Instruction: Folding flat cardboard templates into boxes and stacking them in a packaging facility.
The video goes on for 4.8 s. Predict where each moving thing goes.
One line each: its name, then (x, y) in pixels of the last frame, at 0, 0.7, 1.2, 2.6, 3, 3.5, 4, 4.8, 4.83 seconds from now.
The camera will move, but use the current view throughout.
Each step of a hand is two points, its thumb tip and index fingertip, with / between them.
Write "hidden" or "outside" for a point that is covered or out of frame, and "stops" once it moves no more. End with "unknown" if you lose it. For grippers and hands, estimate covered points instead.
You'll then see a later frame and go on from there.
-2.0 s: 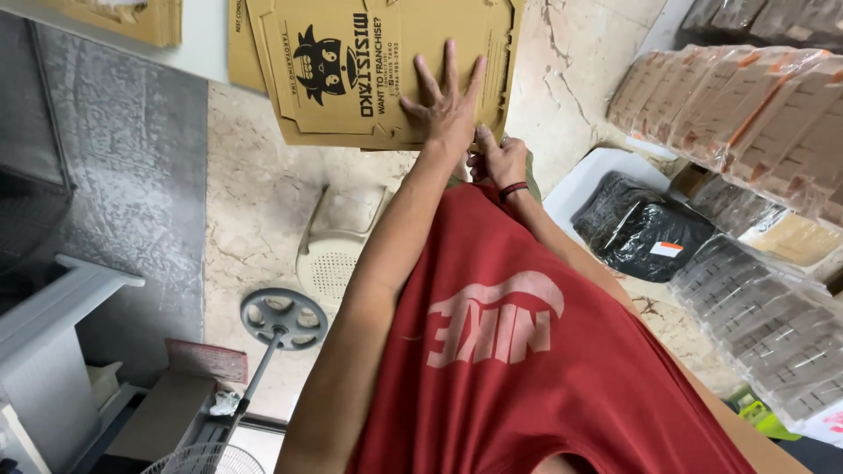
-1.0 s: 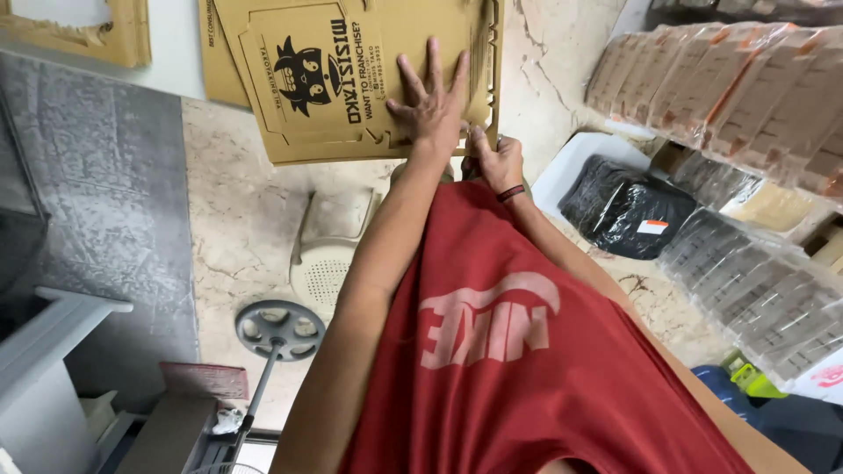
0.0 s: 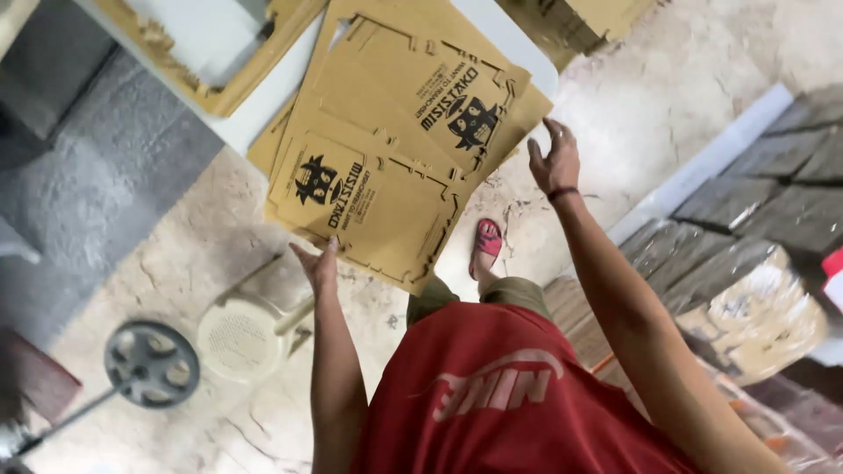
printed die-cut cardboard sheets: (395, 145) (362, 135) (370, 136) (393, 153) (391, 145) (388, 150) (393, 135) stops
left hand: (333, 237)/(290, 244) (335, 230)/(301, 225) (356, 252)/(329, 276) (531, 92)/(522, 98) (525, 81)/(516, 82) (519, 112)/(524, 96) (396, 189)/(377, 165) (356, 252)/(323, 233) (353, 248)/(320, 232)
right hand: (531, 143)/(543, 119) (469, 44)/(452, 26) (437, 18)/outside (515, 33)/(512, 50) (517, 55)/(511, 58) (466, 51)/(445, 18) (443, 43)/(423, 40) (450, 40)/(432, 43) (451, 40)/(432, 43)

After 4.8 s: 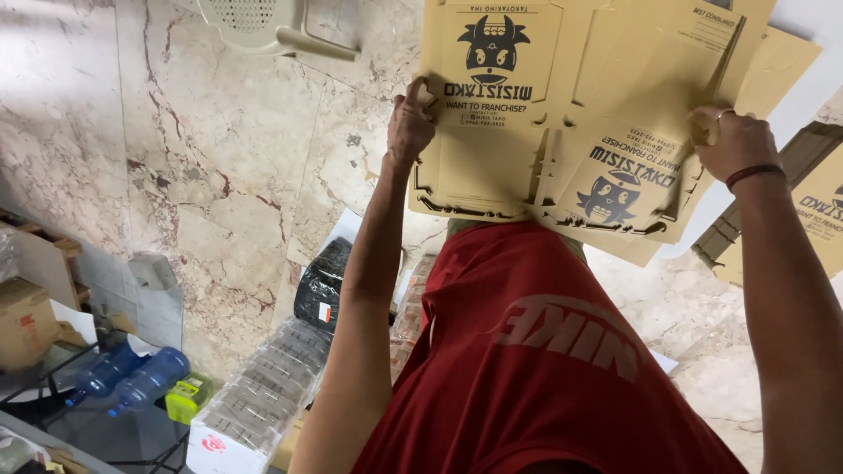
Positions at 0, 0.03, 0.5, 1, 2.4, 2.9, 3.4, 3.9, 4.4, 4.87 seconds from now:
printed die-cut cardboard sheets: (573, 112) (573, 112) (573, 115) (568, 115) (576, 119) (568, 121) (564, 123) (562, 128) (566, 133) (565, 150)
left hand: (420, 124)/(426, 75) (424, 119)/(426, 73) (415, 128)/(444, 96) (419, 111)/(429, 96) (438, 97)/(469, 71) (436, 95)/(466, 65) (435, 95)/(460, 65) (430, 96)/(455, 50) stops
right hand: (700, 145)/(693, 119) (700, 146)/(693, 120) (707, 145)/(698, 116) (729, 151)/(710, 117) (712, 176)/(728, 135) (712, 166)/(720, 141) (711, 167)/(724, 149) (702, 180)/(722, 176) (725, 189)/(743, 179) (716, 187)/(735, 161)

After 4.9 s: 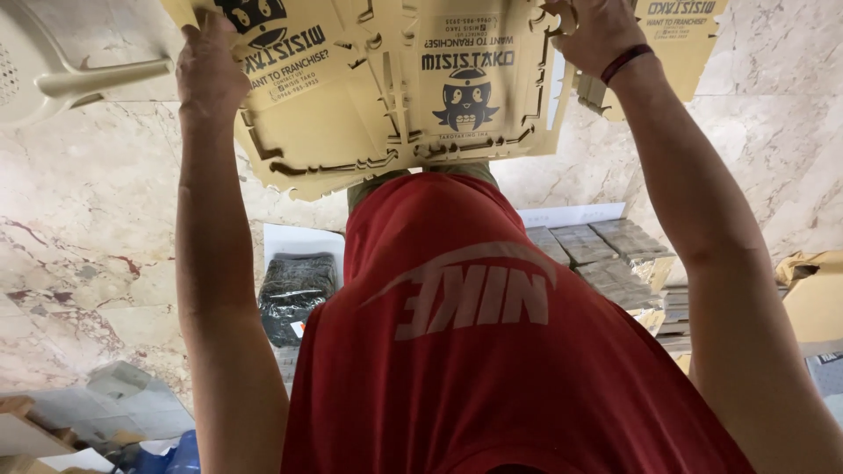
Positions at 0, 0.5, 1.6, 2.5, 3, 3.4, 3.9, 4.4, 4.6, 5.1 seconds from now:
printed die-cut cardboard sheets: (393, 72) (385, 67) (390, 47) (381, 40) (381, 33) (380, 28) (371, 25) (381, 13) outside outside
left hand: (226, 76)/(218, 19) (218, 75)/(216, 24) (223, 73)/(238, 32) (224, 70)/(234, 35) (224, 68)/(233, 34) (221, 72)/(229, 20) (225, 71)/(230, 14) (242, 78)/outside outside outside
right hand: (553, 38)/(557, 2) (580, 30)/outside (541, 47)/outside (541, 32)/(548, 3) (545, 5)/(558, 6) outside/(555, 2) (572, 2)/outside outside outside outside

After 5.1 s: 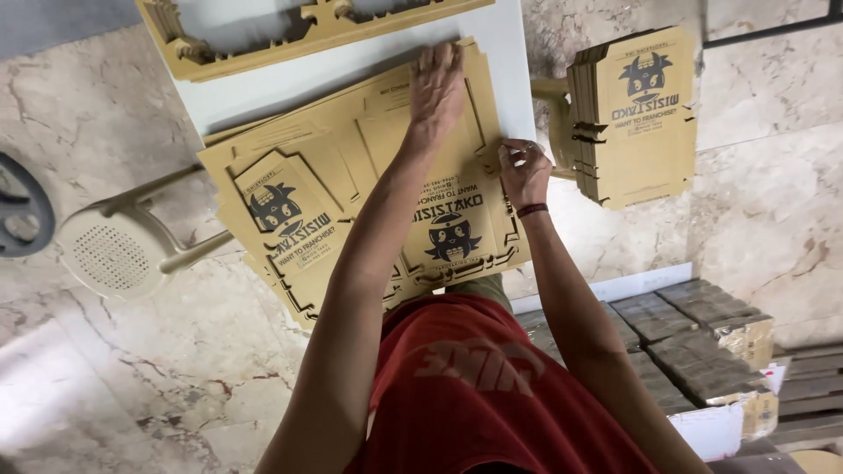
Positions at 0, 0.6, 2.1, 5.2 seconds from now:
printed die-cut cardboard sheets: (369, 184) (379, 178) (376, 173) (390, 189)
left hand: (449, 71)/(454, 42) (435, 85)/(458, 63) unknown
right hand: (504, 148)/(504, 142) (515, 133)/(507, 141) (517, 147)/(508, 136) (499, 177)/(488, 161)

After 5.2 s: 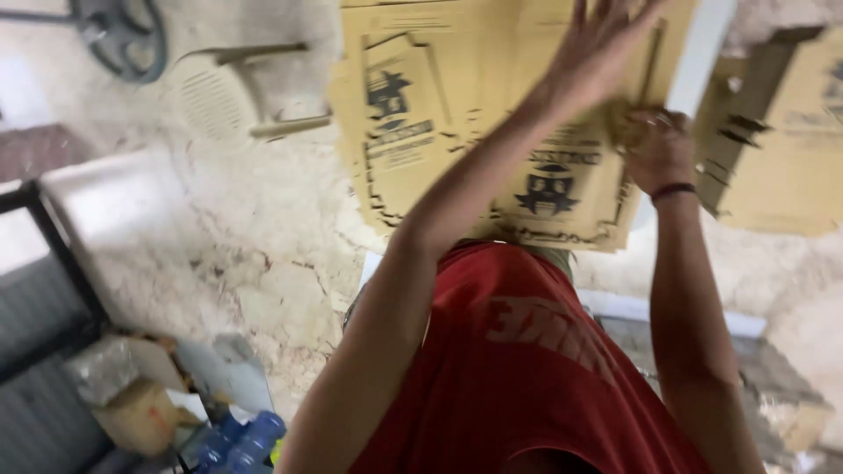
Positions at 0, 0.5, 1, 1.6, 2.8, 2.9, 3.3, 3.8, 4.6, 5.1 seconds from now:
printed die-cut cardboard sheets: (507, 118) (502, 139) (490, 149) (493, 167) (490, 155) (492, 155) (491, 159) (491, 153) (488, 154) (476, 181)
right hand: (632, 143)/(629, 121) (636, 158)/(622, 144) (644, 167)/(649, 147) (649, 166)/(648, 146) (638, 174)/(642, 141) (639, 173)/(645, 144) (642, 174)/(647, 145) (639, 171)/(651, 145) (642, 175)/(641, 137) (642, 175)/(649, 141)

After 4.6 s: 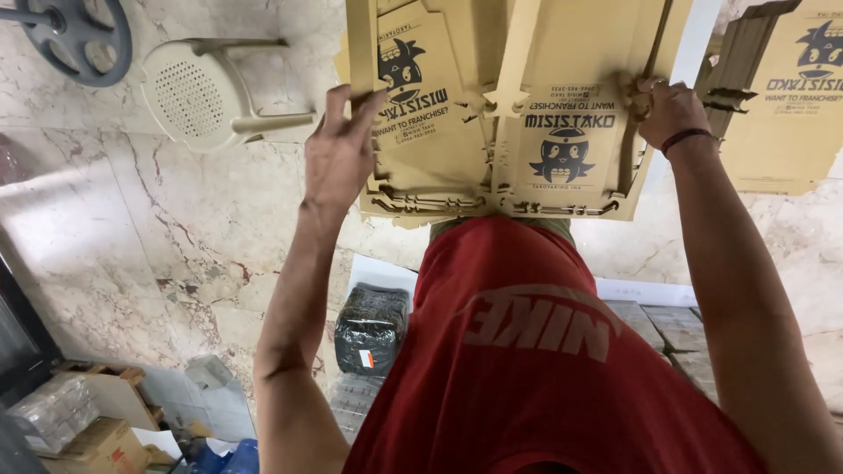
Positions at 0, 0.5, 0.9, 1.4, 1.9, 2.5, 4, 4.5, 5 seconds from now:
printed die-cut cardboard sheets: (507, 103) (501, 125) (502, 120) (501, 114) (503, 115) (509, 113) (508, 115) (510, 114) (505, 118)
left hand: (363, 120)/(387, 95) (418, 206)/(448, 202) (378, 111)/(386, 75) (365, 108)/(391, 76) (370, 108)/(387, 81) (375, 111)/(388, 79) (373, 123)/(389, 78) (370, 133)/(387, 96) (370, 133)/(390, 92)
right hand: (650, 124)/(646, 88) (649, 127)/(652, 94) (646, 126)/(649, 92) (645, 121)/(654, 92) (646, 123)/(653, 91) (649, 126)/(654, 94) (648, 125)/(651, 90) (650, 125)/(643, 99) (650, 117)/(641, 111)

